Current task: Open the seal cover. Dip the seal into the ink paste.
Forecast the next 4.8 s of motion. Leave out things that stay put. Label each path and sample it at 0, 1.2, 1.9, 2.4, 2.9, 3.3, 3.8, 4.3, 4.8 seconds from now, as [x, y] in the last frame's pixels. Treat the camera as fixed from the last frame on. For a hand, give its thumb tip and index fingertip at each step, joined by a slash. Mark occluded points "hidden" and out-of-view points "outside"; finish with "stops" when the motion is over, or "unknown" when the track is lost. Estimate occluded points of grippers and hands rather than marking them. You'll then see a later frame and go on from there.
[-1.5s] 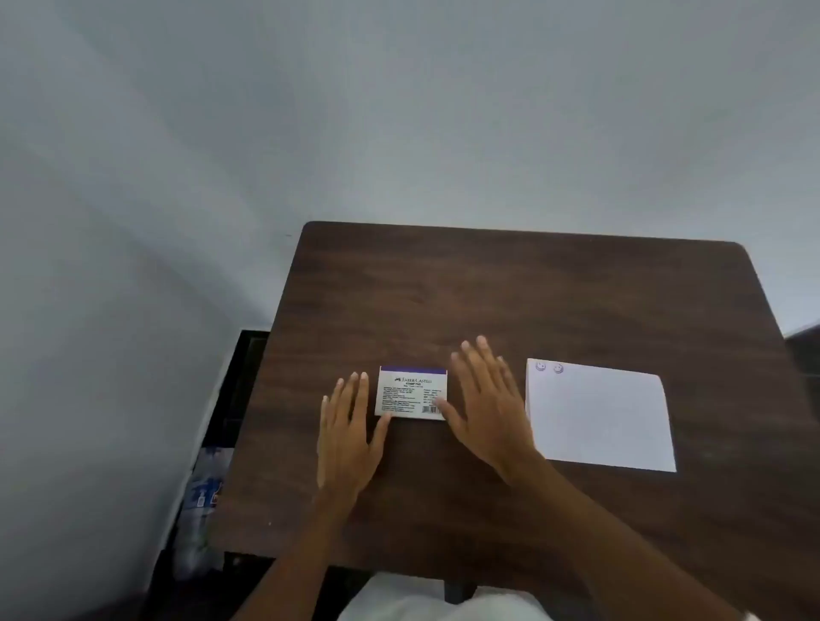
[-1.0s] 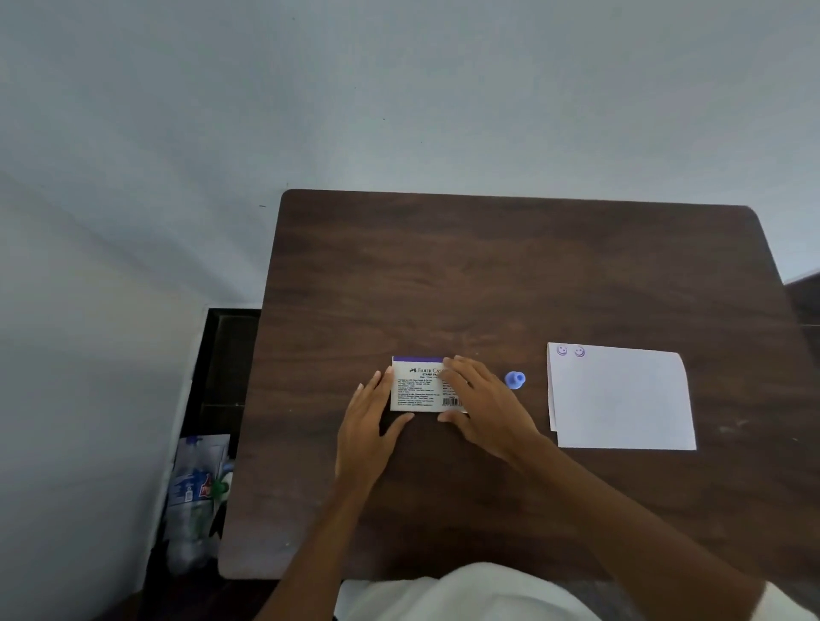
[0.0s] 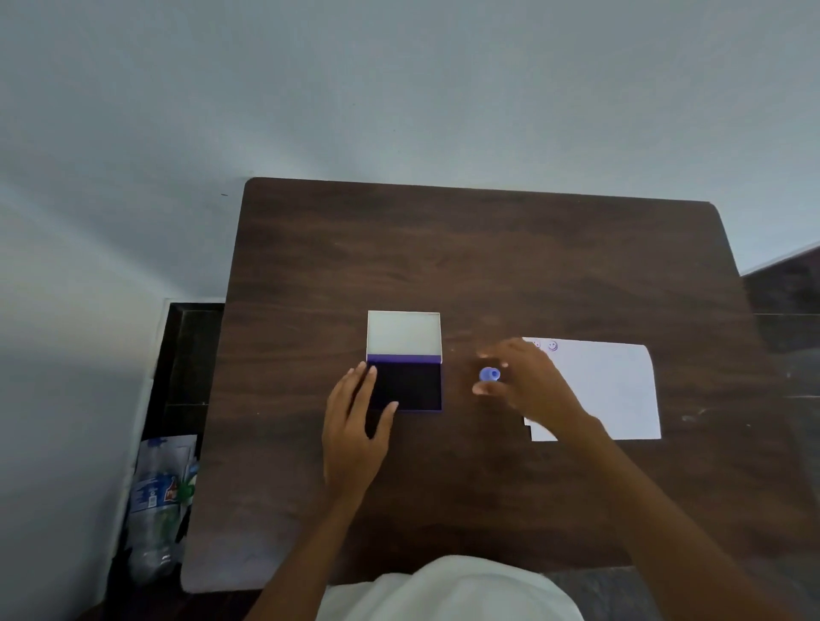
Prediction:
small blue seal stamp: [491, 374] [543, 368] [538, 363] [496, 375] [432, 395] stops
left hand: [391, 405]/[370, 371] [506, 380]/[498, 367] [522, 365]/[511, 345] [487, 384]/[478, 363] [337, 380]/[334, 364] [398, 417]/[356, 359] [399, 424]/[360, 367] [394, 412]/[362, 371] [399, 404]/[363, 369]
right hand: [477, 385]/[483, 361] [547, 378]/[536, 356] [542, 366]/[533, 349] [495, 382]/[494, 365] [433, 403]/[436, 384] [427, 414]/[425, 390] [427, 417]/[423, 390] [426, 418]/[426, 395] [429, 407]/[426, 385]

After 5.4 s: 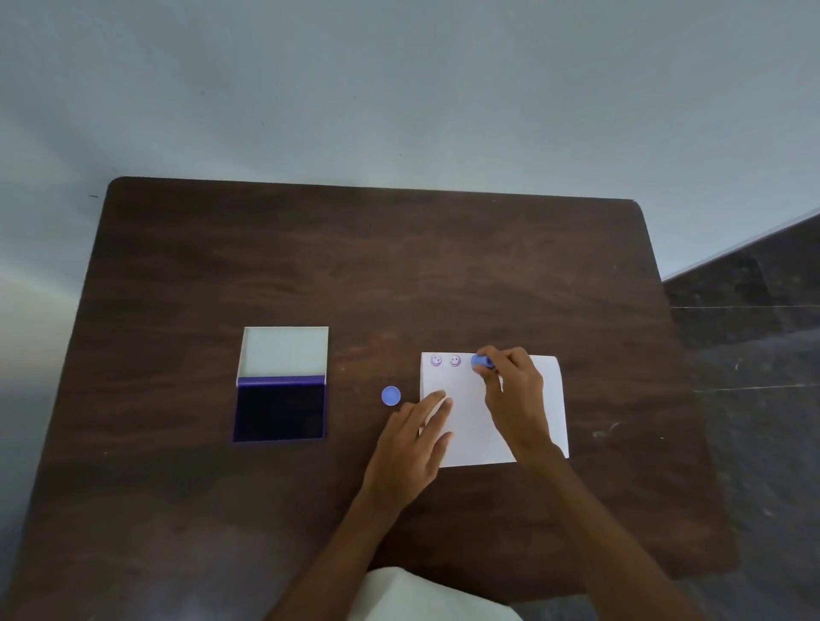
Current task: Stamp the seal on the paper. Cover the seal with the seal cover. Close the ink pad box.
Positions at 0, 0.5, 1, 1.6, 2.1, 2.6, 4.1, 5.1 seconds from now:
small blue seal stamp: [482, 361] [472, 362] [471, 362] [481, 360] [504, 385] [400, 392] [394, 396] [387, 397]
left hand: [448, 440]/[445, 406] [447, 436]/[442, 408] [448, 433]/[442, 409] [448, 435]/[444, 409] [388, 414]/[384, 391] [362, 403]/[356, 372] [373, 400]/[361, 371] [220, 366]/[221, 348]
right hand: [478, 368]/[484, 352] [466, 374]/[470, 356] [463, 380]/[470, 357] [478, 366]/[478, 353] [499, 382]/[505, 372] [401, 397]/[407, 386] [389, 410]/[401, 391] [317, 354]/[332, 342]

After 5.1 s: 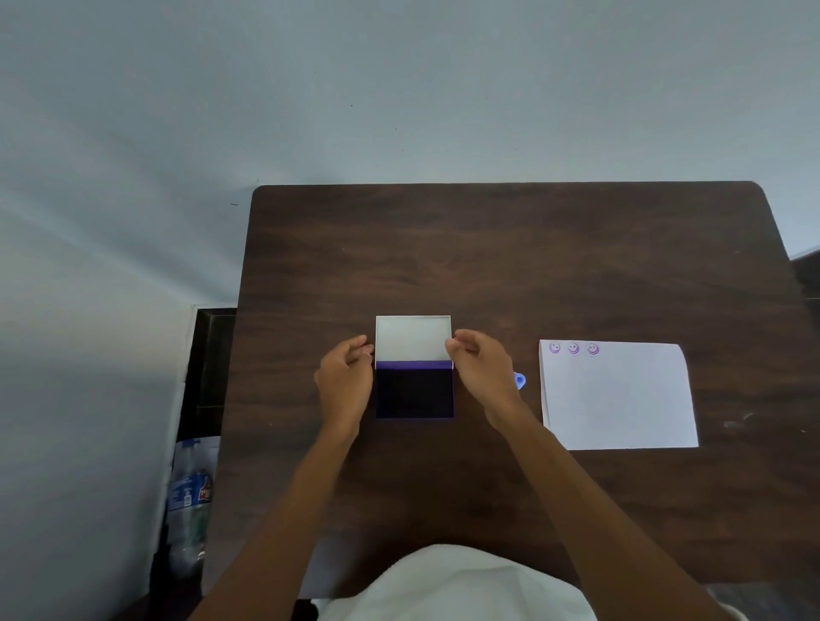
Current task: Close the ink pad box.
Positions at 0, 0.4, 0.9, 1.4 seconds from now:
white and purple ink pad box: [415, 368] [414, 367] [417, 389] [417, 391]
left hand: [363, 352]/[360, 335] [362, 356]/[363, 333] [357, 413]/[369, 373] [363, 422]/[370, 382]
right hand: [450, 340]/[458, 331] [455, 340]/[462, 329] [467, 397]/[459, 379] [458, 413]/[459, 390]

